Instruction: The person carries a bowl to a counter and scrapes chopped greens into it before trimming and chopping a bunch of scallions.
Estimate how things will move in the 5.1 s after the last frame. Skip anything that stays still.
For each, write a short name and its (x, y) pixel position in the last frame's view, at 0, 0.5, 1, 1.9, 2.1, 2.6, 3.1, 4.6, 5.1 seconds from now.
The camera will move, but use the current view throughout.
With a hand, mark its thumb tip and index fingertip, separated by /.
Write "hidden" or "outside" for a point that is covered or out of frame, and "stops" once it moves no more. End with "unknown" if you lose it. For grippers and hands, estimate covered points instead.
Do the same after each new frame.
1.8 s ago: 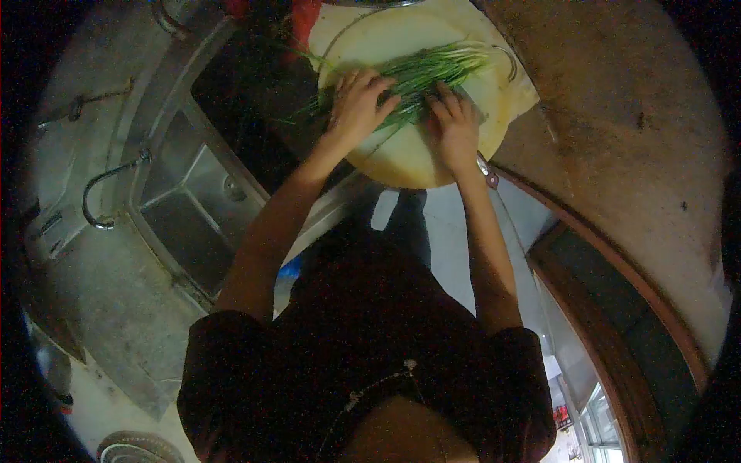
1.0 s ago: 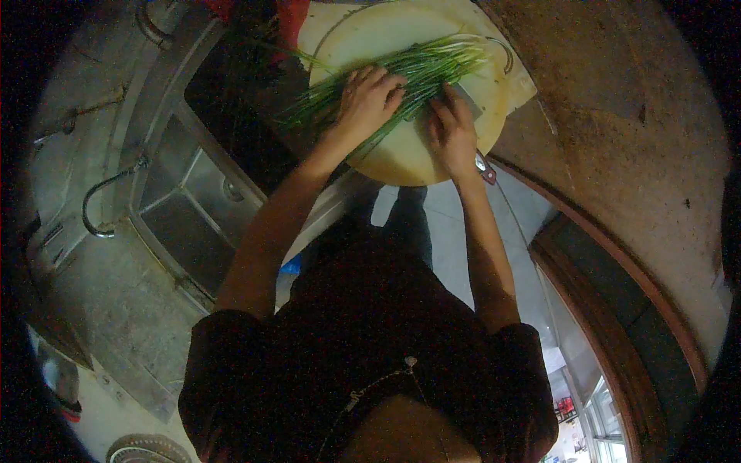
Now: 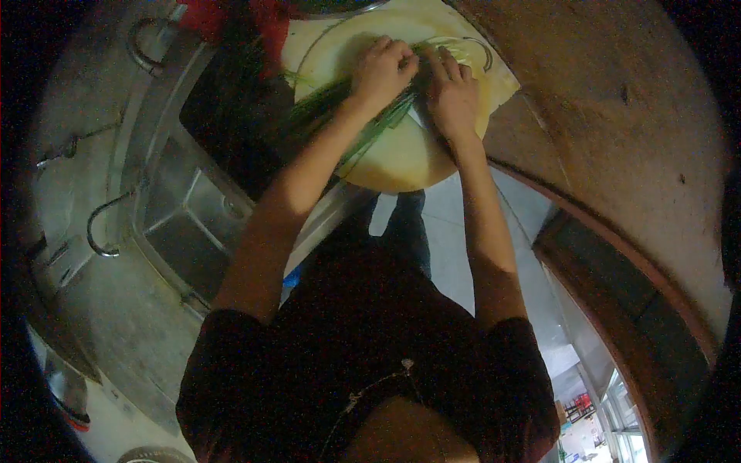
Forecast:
bunch of scallions: (391, 88) (399, 90) (393, 79) (317, 128) (317, 128) (317, 128) (317, 128) (378, 89) (362, 93)
cleaver: (426, 118) (426, 118) (426, 118) (426, 118) (426, 118) (426, 118) (426, 118) (457, 122) (386, 91)
single whole scallion: hidden hidden (390, 49) (361, 74) (363, 68) (371, 93) (467, 108) hidden hidden
left hand: (412, 60)/(407, 53) (420, 60)/(419, 54) (403, 37)/(402, 35) (352, 42)/(355, 34) (329, 33)/(335, 29) (216, 1)/(240, 2) (249, 211)/(239, 211) (372, 109)/(355, 74) (371, 110)/(356, 87)
right hand: (432, 84)/(435, 63) (432, 91)/(435, 69) (431, 92)/(439, 70) (360, 63)/(348, 62) (367, 73)/(349, 76) (383, 95)/(365, 104) (467, 112)/(470, 105) (470, 186)/(478, 176) (419, 145)/(420, 129)

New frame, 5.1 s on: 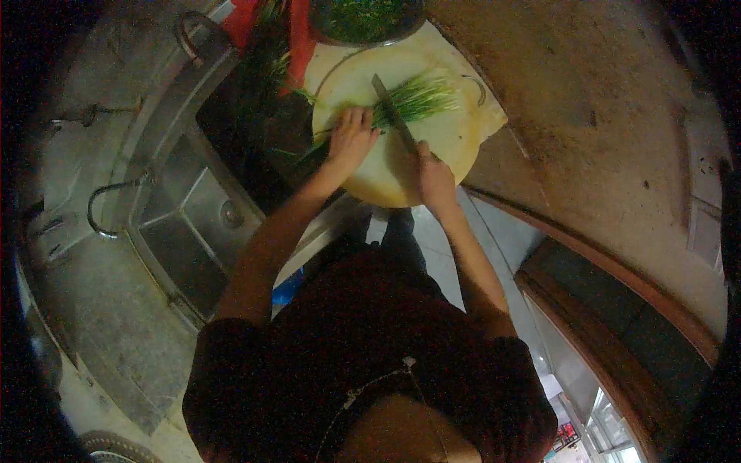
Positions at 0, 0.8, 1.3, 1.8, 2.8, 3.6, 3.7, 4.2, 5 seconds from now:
bunch of scallions: (377, 115) (386, 100) (415, 92) (418, 95) stops
cleaver: (395, 116) (483, 145) (491, 159) (404, 160) (417, 156) stops
pale scallion stalk: hidden hidden hidden hidden (448, 90) (427, 144) (431, 167) (465, 187) (469, 138)
left hand: (379, 132)/(368, 111) (385, 112)/(373, 91) (434, 89)/(424, 61) (426, 96)/(431, 83) (448, 86)/(443, 78) (390, 72)/(394, 71) (381, 67)/(386, 67) (428, 104)/(428, 104) (446, 101)/(448, 92)
right hand: (419, 165)/(421, 151) (474, 195)/(479, 191) (485, 202)/(484, 205) (427, 194)/(426, 194) (445, 104)/(445, 99) (431, 167)/(423, 167) (433, 181)/(425, 181) (461, 190)/(457, 189) (468, 131)/(460, 121)

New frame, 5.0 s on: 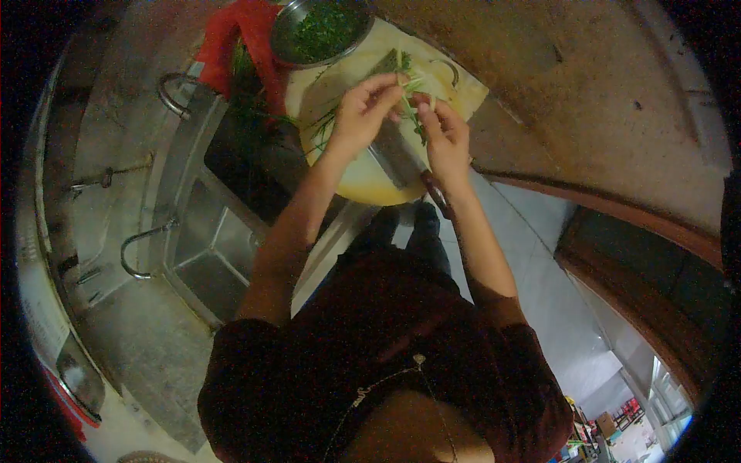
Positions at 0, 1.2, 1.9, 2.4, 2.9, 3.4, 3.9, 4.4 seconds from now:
bunch of scallions: (388, 72) (388, 72) (388, 72) (388, 72) (388, 72) (388, 72) (370, 88) (372, 89)
cleaver: (396, 156) (396, 156) (396, 156) (396, 156) (396, 156) (396, 156) (393, 154) (435, 176)
pale scallion stalk: (430, 116) (429, 124) (435, 151) (426, 155) (409, 154) (411, 137) hidden hidden
pale scallion stalk: (403, 90) (406, 112) (427, 161) (417, 162) (400, 162) (399, 143) hidden hidden
left hand: (394, 88)/(396, 78) (392, 96)/(388, 96) (289, 91)/(293, 91) (296, 221)/(291, 209) (288, 198)/(280, 194) (398, 153)/(395, 144) (390, 98)/(385, 80) (398, 108)/(372, 68)
right hand: (424, 109)/(417, 102) (420, 128)/(412, 133) (427, 150)/(420, 151) (420, 145)/(416, 143) (404, 153)/(400, 148) (403, 138)/(402, 133) (423, 184)/(436, 161) (464, 224)/(471, 207)

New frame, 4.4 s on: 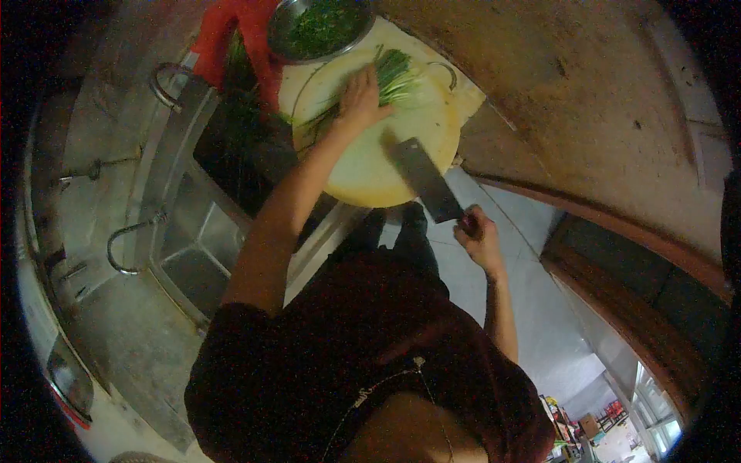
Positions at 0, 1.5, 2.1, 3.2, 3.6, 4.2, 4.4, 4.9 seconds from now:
bunch of scallions: (370, 90) (354, 134) (355, 134) (353, 132) (353, 133) (351, 136) (348, 139) (343, 141)
cleaver: (427, 181) (403, 108) (384, 90) (394, 113) (393, 115) (374, 90) (389, 83) (404, 119)
left hand: (393, 109)/(369, 67) (393, 122)/(378, 98) (392, 118)/(386, 111) (388, 121)/(384, 110) (387, 120)/(381, 109) (385, 119)/(378, 109) (396, 135)/(379, 104) (389, 140)/(371, 109)
right hand: (454, 229)/(461, 212) (435, 148)/(436, 139) (421, 132)/(424, 127) (423, 147)/(425, 143) (423, 150)/(425, 147) (406, 129)/(413, 130) (419, 120)/(425, 123) (436, 166)/(442, 155)

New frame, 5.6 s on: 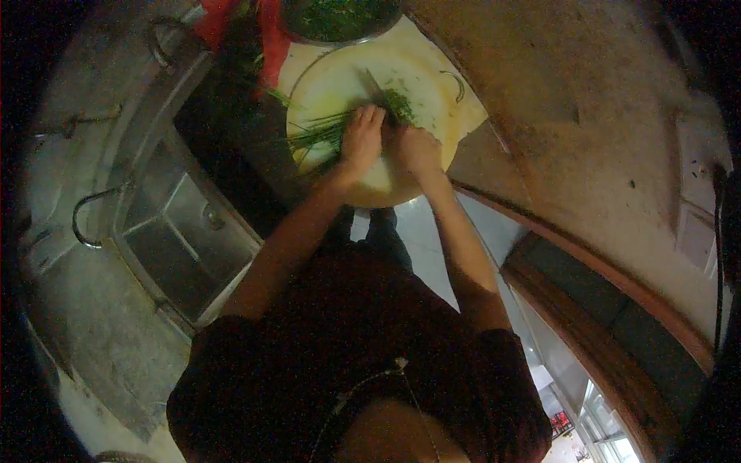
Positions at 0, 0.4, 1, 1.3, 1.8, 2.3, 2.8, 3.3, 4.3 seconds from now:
bunch of scallions: (344, 130) (343, 132) (342, 131) (341, 129) (337, 130) (336, 142) stops
cleaver: (382, 97) (383, 97) (393, 130) (389, 120) (411, 103) (394, 136) (389, 139) (361, 108) (380, 104)
left hand: (381, 126)/(379, 114) (381, 128)/(378, 115) (377, 128)/(374, 118) (374, 126)/(373, 114) (379, 115)/(370, 103) (371, 124)/(367, 119) (372, 130)/(366, 121) (364, 131)/(359, 118) (374, 131)/(362, 121)
right hand: (408, 146)/(411, 142) (406, 147)/(413, 150) (408, 163)/(412, 164) (405, 157)/(410, 155) (420, 147)/(426, 147) (410, 176)/(414, 171) (407, 176)/(411, 175) (394, 153)/(399, 157) (397, 139)/(404, 138)

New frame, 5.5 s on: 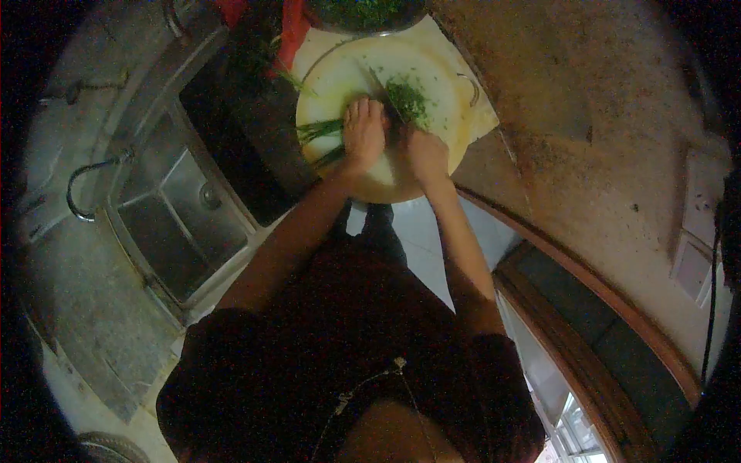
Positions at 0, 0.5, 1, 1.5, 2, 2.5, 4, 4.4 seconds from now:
cleaver: (384, 95) (398, 130) (375, 104) (382, 97) (379, 123) (370, 100) (419, 126) (402, 130)
left hand: (378, 118)/(373, 105) (372, 114)/(369, 106) (372, 115)/(364, 106) (375, 118)/(370, 107) (369, 120)/(364, 110) (366, 122)/(364, 113) (393, 128)/(385, 101) (381, 114)/(376, 105)
right hand: (409, 148)/(412, 146) (409, 161)/(413, 161) (402, 150)/(405, 151) (401, 142)/(407, 139) (400, 165)/(402, 161) (395, 149)/(400, 150) (427, 161)/(433, 155) (416, 165)/(421, 166)

